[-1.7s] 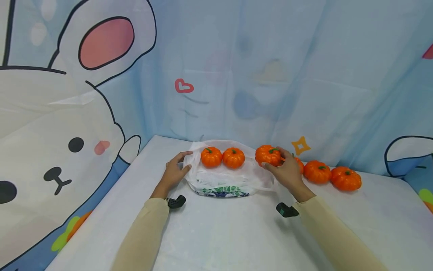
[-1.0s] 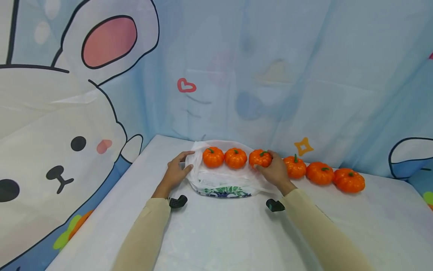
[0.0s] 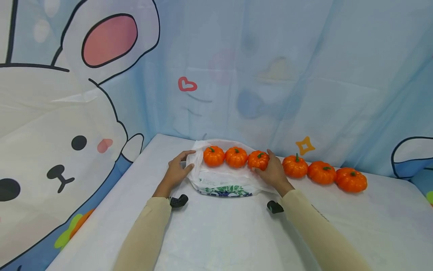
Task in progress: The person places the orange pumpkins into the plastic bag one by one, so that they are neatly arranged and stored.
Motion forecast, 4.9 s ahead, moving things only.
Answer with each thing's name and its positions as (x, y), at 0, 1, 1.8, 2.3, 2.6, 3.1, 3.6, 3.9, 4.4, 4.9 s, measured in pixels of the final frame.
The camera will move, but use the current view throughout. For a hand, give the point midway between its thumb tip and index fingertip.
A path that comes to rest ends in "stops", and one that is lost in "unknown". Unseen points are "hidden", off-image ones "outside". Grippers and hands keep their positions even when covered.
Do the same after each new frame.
small orange pumpkin: (351, 180) (351, 180) (351, 180) (351, 180) (352, 180) (352, 179) (355, 179) (355, 174) (338, 165) (305, 163)
right hand: (273, 159) (309, 153) (363, 159) (369, 173) (366, 176) (363, 179) (367, 179) (368, 174) (350, 163) (316, 161)

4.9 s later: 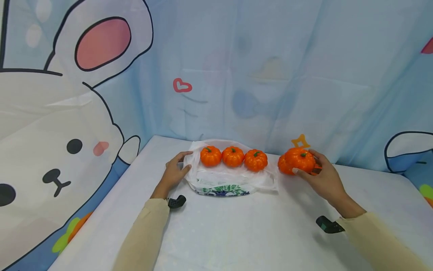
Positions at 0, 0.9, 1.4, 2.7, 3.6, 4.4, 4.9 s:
small orange pumpkin: (300, 160) (255, 163) (222, 171) (206, 175) stops
right hand: (312, 158) (265, 162) (235, 169) (219, 172) (266, 164) (338, 163) (332, 166)

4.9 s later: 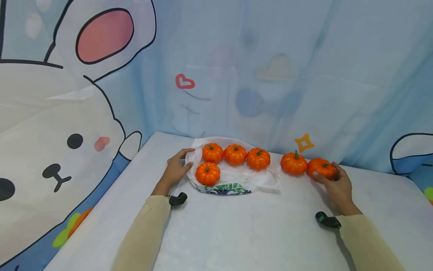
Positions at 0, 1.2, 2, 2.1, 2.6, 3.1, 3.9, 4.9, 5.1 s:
small orange pumpkin: (321, 170) (326, 170) (297, 158) (289, 157) (249, 163) (235, 172) stops
right hand: (336, 166) (342, 168) (312, 156) (303, 155) (261, 161) (248, 169) (245, 170) (265, 166) (280, 159)

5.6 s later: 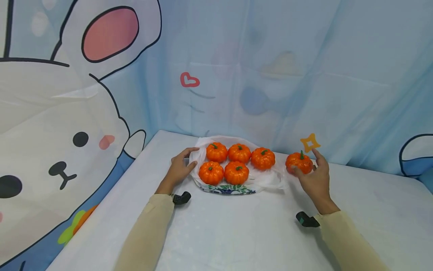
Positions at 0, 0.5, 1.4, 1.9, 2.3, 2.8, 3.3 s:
small orange pumpkin with long stem: (299, 164) (299, 164) (299, 162) (300, 160) (290, 160) (266, 176) (263, 177)
right hand: (313, 157) (313, 159) (312, 162) (312, 158) (301, 159) (277, 174) (275, 176)

